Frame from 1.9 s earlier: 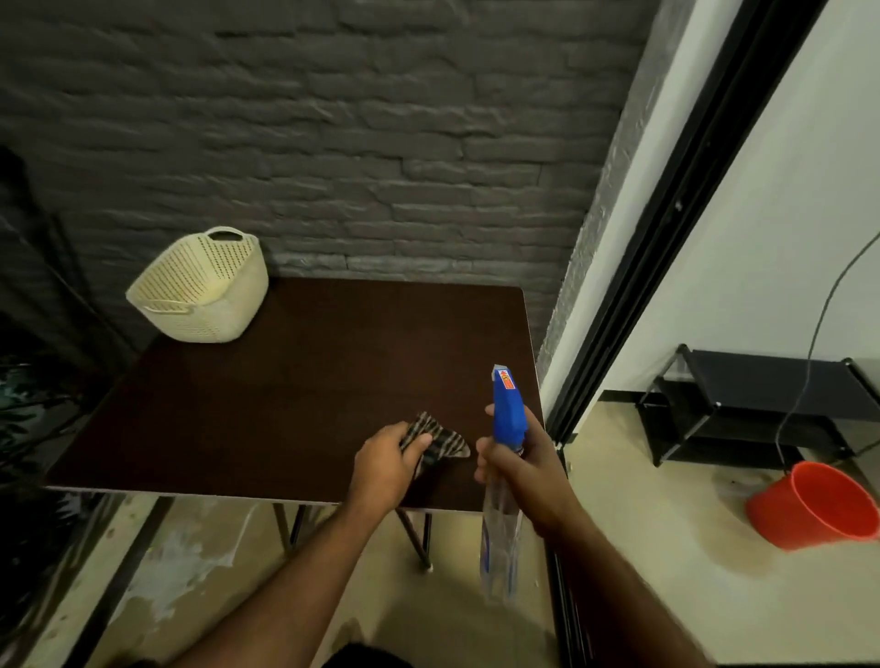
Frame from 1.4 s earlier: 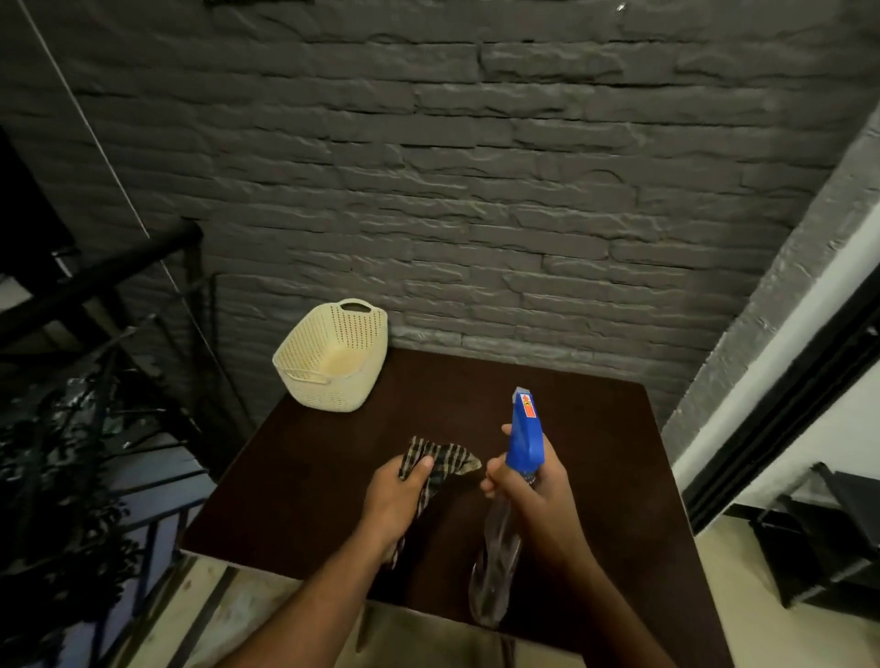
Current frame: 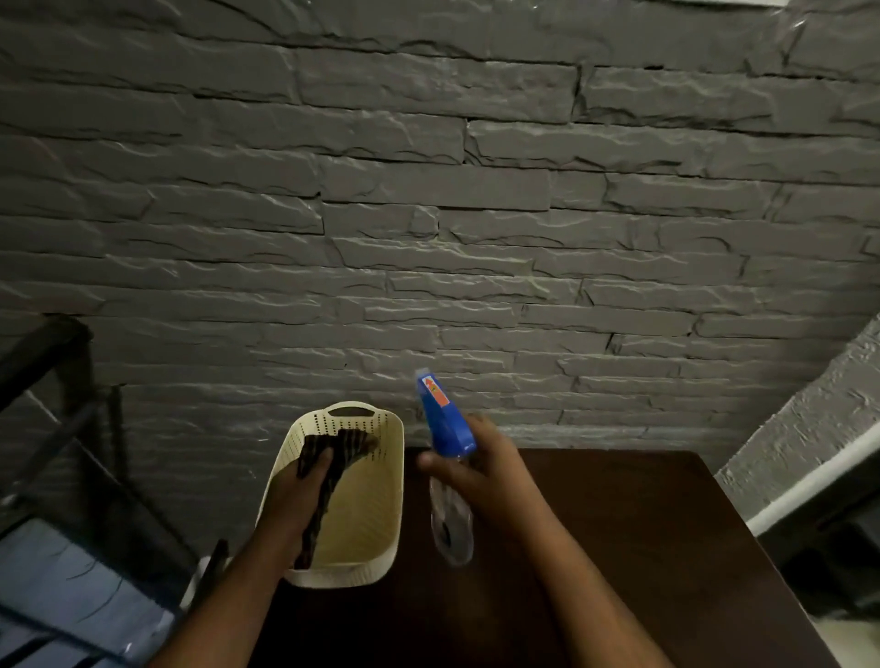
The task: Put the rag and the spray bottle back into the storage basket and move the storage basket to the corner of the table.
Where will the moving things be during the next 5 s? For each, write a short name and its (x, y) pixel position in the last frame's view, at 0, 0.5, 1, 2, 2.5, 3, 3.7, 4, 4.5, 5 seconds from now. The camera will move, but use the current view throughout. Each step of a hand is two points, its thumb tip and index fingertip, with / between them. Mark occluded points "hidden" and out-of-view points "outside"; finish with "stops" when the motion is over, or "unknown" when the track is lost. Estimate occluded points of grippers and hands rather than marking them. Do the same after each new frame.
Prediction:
dark checkered rag: (326, 461) (341, 471) (352, 560) (356, 561) (347, 557) stops
clear spray bottle with blue trigger: (448, 475) (361, 372) (334, 396) (338, 421) (339, 427) (345, 424) (345, 424) (345, 424) (345, 424) (357, 425)
left hand: (329, 448)/(337, 467) (353, 473)/(347, 468) (350, 565)/(362, 540) (363, 549)/(368, 528) (338, 492)/(338, 477) (281, 492)/(278, 482) (288, 493)/(291, 476) (289, 494)/(290, 476) (323, 420)/(303, 383) (345, 384)/(351, 361)
right hand: (416, 460)/(431, 436) (369, 368)/(378, 357) (340, 391)/(350, 378) (346, 422)/(345, 408) (362, 439)/(365, 408) (394, 494)/(399, 486) (400, 494)/(399, 486) (403, 493)/(403, 484) (398, 486)/(409, 462) (405, 492)/(416, 463)

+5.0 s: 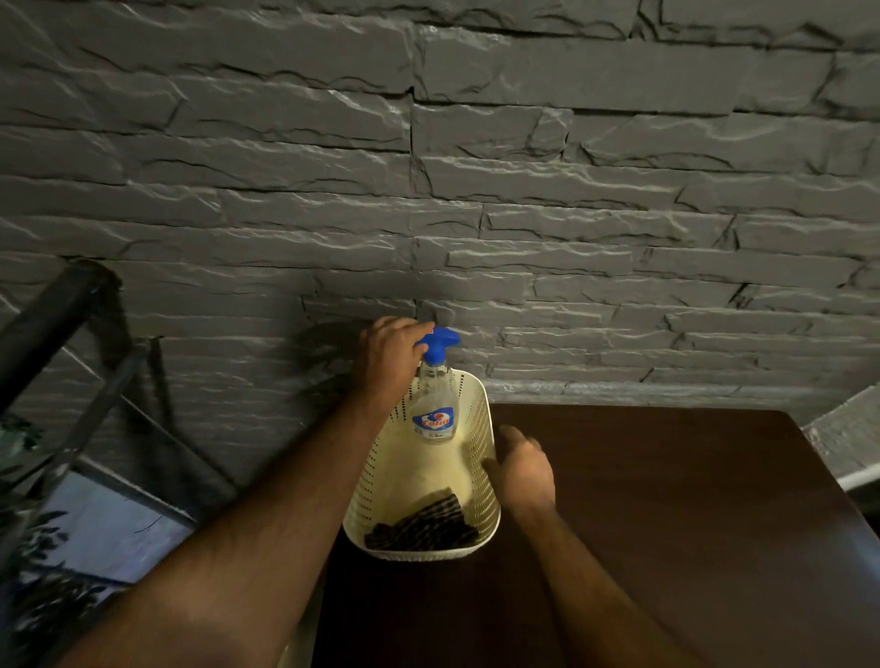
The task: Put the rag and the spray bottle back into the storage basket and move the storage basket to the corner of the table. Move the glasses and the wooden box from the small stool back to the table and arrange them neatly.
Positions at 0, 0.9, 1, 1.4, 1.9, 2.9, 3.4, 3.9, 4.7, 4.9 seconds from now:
clear drinking glass: hidden hidden hidden outside outside outside hidden hidden outside (781, 586)
left hand: (421, 343)/(425, 315) outside/(429, 631) outside outside unknown
right hand: (490, 462)/(499, 429) (550, 634)/(545, 585) outside/(544, 628) outside outside outside unknown

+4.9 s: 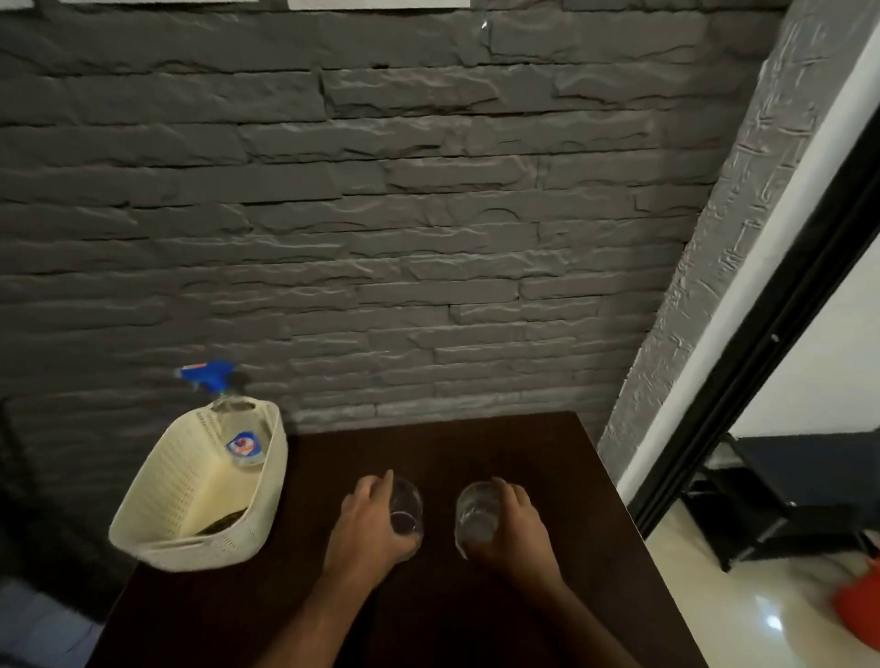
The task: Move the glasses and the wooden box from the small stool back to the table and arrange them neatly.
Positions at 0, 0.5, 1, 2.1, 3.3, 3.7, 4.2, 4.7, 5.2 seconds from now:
clear drinking glass: (401, 512) (406, 443) (414, 428) (424, 418) (415, 429) stops
clear drinking glass: (477, 516) (471, 455) (465, 423) stops
left hand: (422, 521)/(387, 457) (421, 451)/(393, 407) (426, 436)/(399, 399) (440, 426)/(408, 391) outside outside unknown
right hand: (456, 535)/(492, 469) (454, 467)/(482, 424) (453, 433)/(476, 397) (452, 431)/(474, 395) outside outside unknown

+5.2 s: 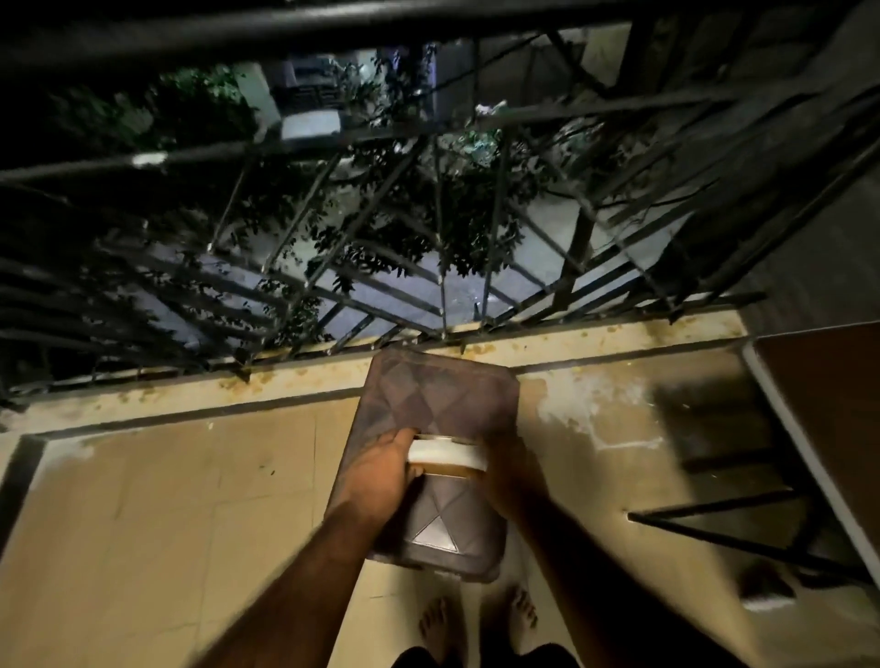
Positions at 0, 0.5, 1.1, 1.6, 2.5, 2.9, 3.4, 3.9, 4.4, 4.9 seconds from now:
wooden napkin holder with white napkins: (447, 457) (777, 491) outside hidden outside outside outside outside outside outside
left hand: (423, 463)/(422, 428) (721, 493)/(744, 415) outside unknown
right hand: (470, 482)/(484, 439) (815, 553)/(837, 487) outside unknown

